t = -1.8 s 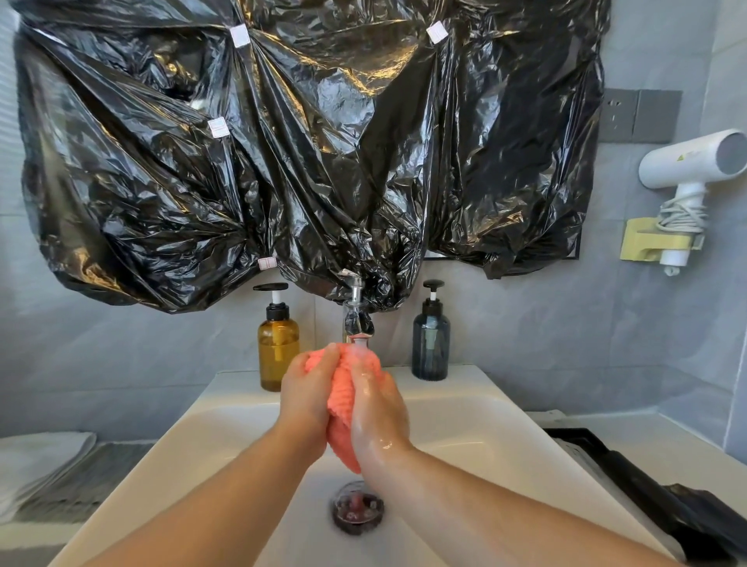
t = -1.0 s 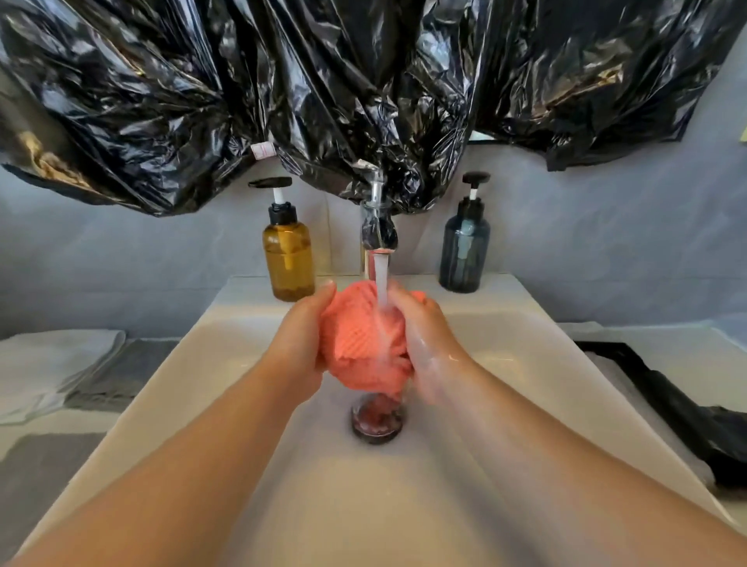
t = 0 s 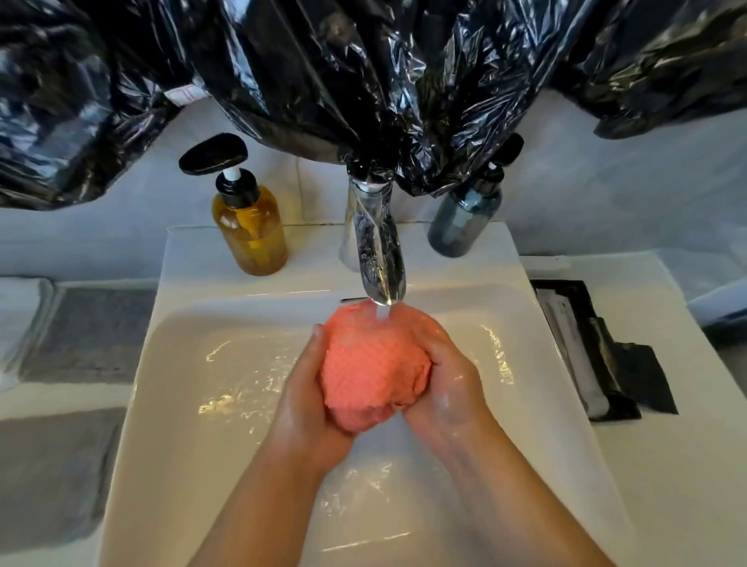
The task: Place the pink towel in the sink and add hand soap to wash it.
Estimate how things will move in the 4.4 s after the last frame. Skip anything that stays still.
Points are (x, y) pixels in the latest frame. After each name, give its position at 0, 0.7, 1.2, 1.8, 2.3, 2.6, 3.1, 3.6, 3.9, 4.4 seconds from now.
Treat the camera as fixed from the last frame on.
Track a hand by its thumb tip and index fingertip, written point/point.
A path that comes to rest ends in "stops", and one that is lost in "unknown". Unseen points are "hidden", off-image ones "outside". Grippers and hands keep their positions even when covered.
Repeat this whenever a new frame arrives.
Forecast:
pink towel: (373, 365) (359, 371) (380, 376) (380, 362) (380, 364) (377, 365) (370, 361) (373, 354) (369, 342) (375, 362)
left hand: (330, 323)/(375, 321) (354, 332)/(371, 331) (362, 321)/(357, 330) (366, 328)/(359, 335) (369, 325)/(388, 338) (334, 340)/(365, 353) (376, 327)/(384, 337) (325, 304)/(353, 313) (343, 287)/(384, 293) (366, 324)/(368, 342)
right hand: (396, 321)/(382, 313) (374, 328)/(364, 353) (396, 333)/(381, 331) (396, 314)/(386, 323) (381, 306)/(377, 334) (421, 312)/(377, 328) (385, 328)/(371, 311) (395, 323)/(382, 306) (391, 324)/(384, 298) (378, 303)/(382, 329)

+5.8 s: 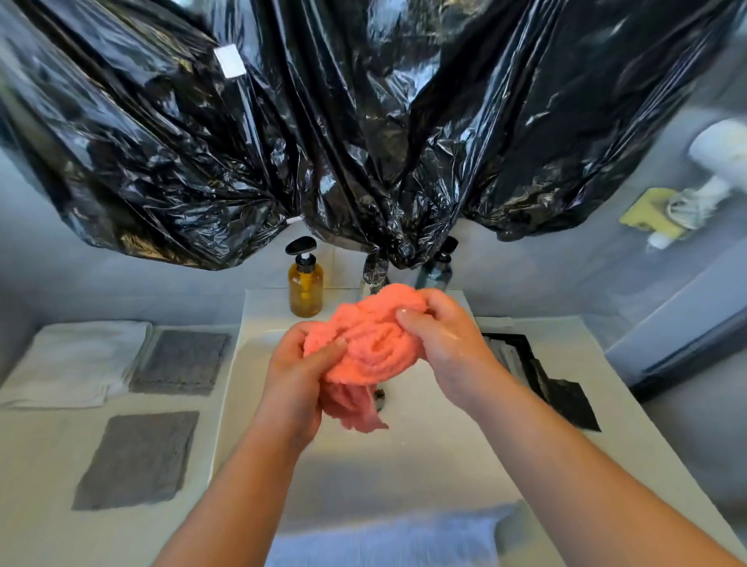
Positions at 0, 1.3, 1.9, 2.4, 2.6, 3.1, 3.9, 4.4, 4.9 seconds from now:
pink towel: (365, 348) (525, 139) (511, 165) (550, 79) (613, 94) (542, 238) (468, 221) (491, 219) (486, 246)
left hand: (347, 345)/(336, 333) outside outside outside outside (505, 126)/(551, 138) (452, 142)/(487, 92) (441, 249)/(490, 63) (469, 187)/(491, 124)
right hand: (391, 312)/(395, 310) (613, 166)/(483, 169) outside (671, 51)/(584, 96) (564, 203)/(429, 254) (591, 168)/(577, 178) (503, 174)/(409, 218) (500, 182)/(443, 148) (563, 189)/(383, 241)

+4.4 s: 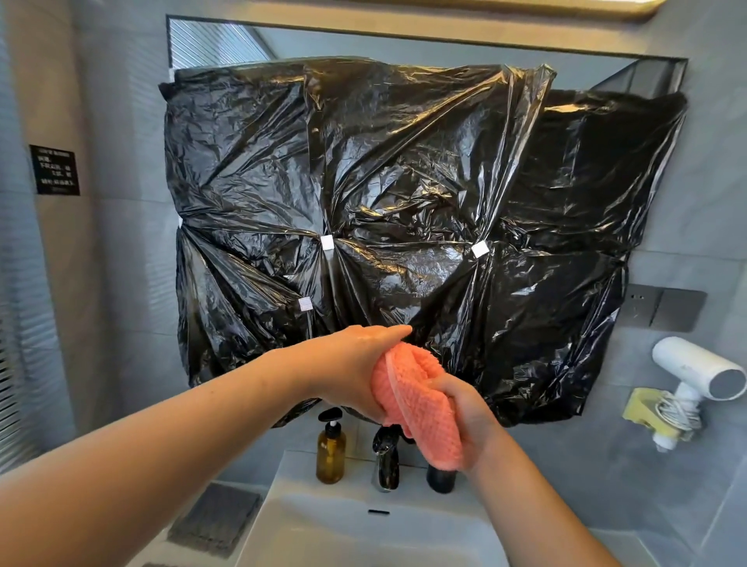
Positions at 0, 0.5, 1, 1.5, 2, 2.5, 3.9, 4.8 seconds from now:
pink towel: (417, 403) (412, 419) (387, 388) (382, 359) (399, 383) (395, 375) (398, 363) (401, 367)
left hand: (384, 419)/(412, 326) (403, 384)/(412, 354) (352, 410)/(367, 383) (352, 392)/(383, 371) (376, 392)/(375, 376) (362, 405)/(387, 391) (365, 392)/(395, 385) (366, 398)/(401, 387)
right hand: (416, 383)/(394, 362) (437, 390)/(359, 412) (369, 417)/(373, 411) (376, 390)/(386, 383) (392, 342)/(374, 356) (382, 346)/(382, 346) (391, 331)/(400, 338) (394, 335)/(401, 344)

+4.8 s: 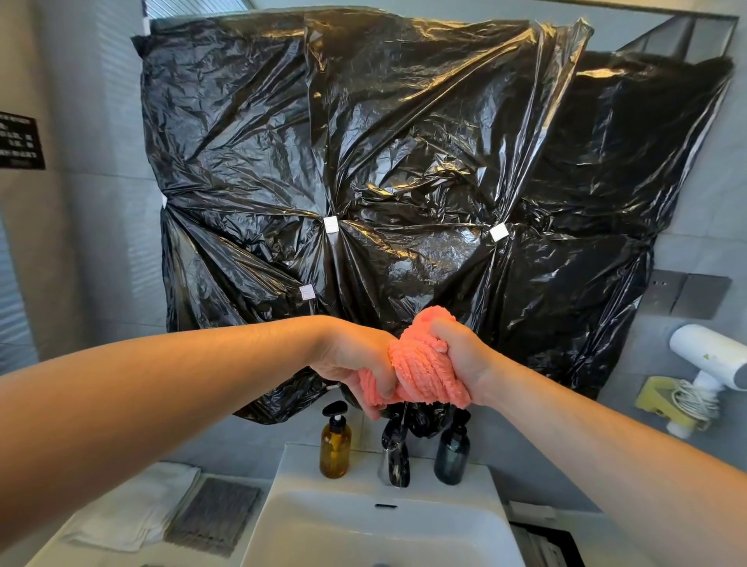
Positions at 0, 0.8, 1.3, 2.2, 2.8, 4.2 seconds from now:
pink towel: (421, 365) (420, 381) (422, 373) (436, 367) (513, 475) (448, 478)
left hand: (386, 402)/(421, 386) (390, 395)/(403, 392) (381, 409)/(413, 403) (415, 382)/(433, 380) (472, 536)/(498, 458) (349, 321)/(343, 354)
right hand: (412, 329)/(421, 339) (414, 330)/(389, 364) (406, 341)/(409, 344) (426, 321)/(439, 337) (548, 249)/(539, 292) (523, 328)/(508, 329)

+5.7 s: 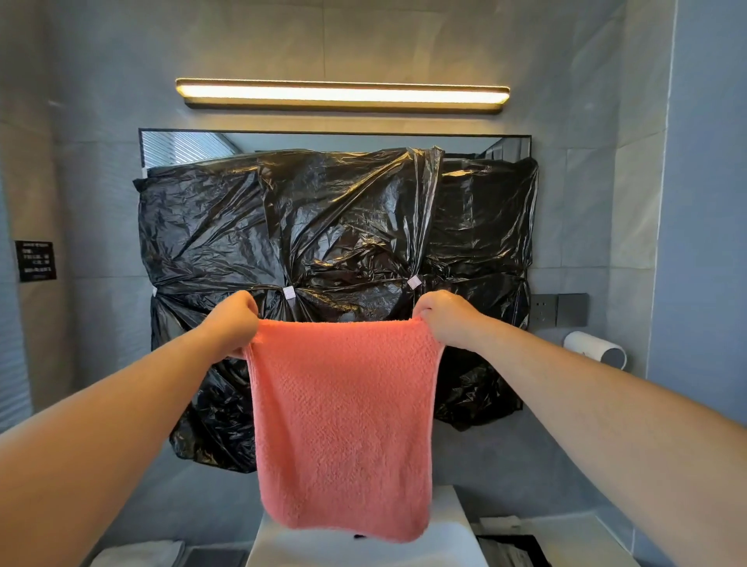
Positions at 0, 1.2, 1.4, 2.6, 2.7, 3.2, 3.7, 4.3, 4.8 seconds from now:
pink towel: (344, 423) (358, 415) (375, 413) (398, 389) (388, 394) (390, 368) (360, 370) (353, 354) (367, 358)
left hand: (239, 321)/(256, 320) (347, 300)/(369, 322) (350, 344)/(353, 332) (343, 330)/(329, 329) (345, 320)/(331, 317) (343, 304)/(344, 294) (342, 265)/(352, 270) (326, 238)/(329, 240) (318, 301)/(354, 339)
right hand: (425, 316)/(414, 323) (361, 331)/(358, 332) (381, 331)/(376, 336) (401, 291)/(404, 295) (409, 301)/(408, 300) (415, 297)/(422, 282) (394, 288)/(398, 276) (370, 312)/(359, 309) (373, 269)/(360, 282)

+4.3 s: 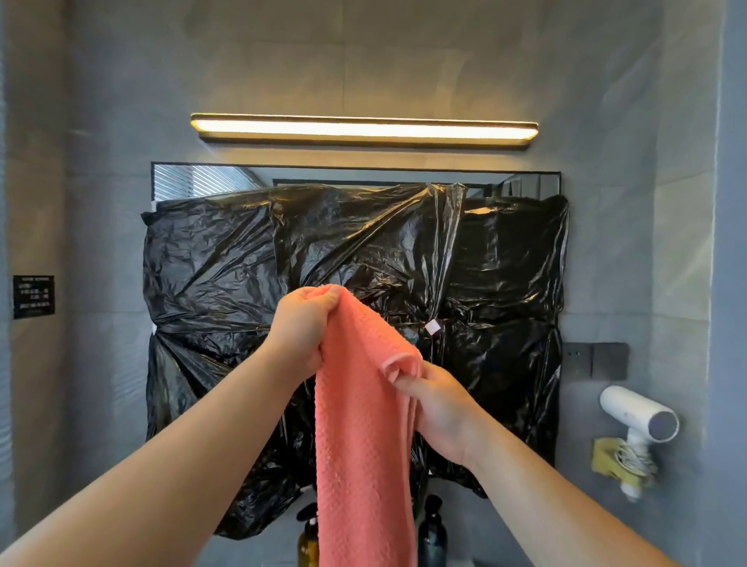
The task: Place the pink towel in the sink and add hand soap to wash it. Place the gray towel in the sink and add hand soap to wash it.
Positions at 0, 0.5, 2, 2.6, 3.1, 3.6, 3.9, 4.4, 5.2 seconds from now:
pink towel: (364, 427) (380, 434) (368, 502) outside (49, 564) outside outside outside outside
left hand: (337, 289)/(341, 290) (324, 366)/(365, 407) (334, 428)/(306, 404) (148, 541)/(139, 522) (14, 539)/(1, 534) outside outside outside outside
right hand: (385, 377)/(372, 372) (389, 325)/(374, 337) (388, 426)/(398, 428) (246, 513)/(242, 485) (117, 502)/(126, 499) outside outside outside outside

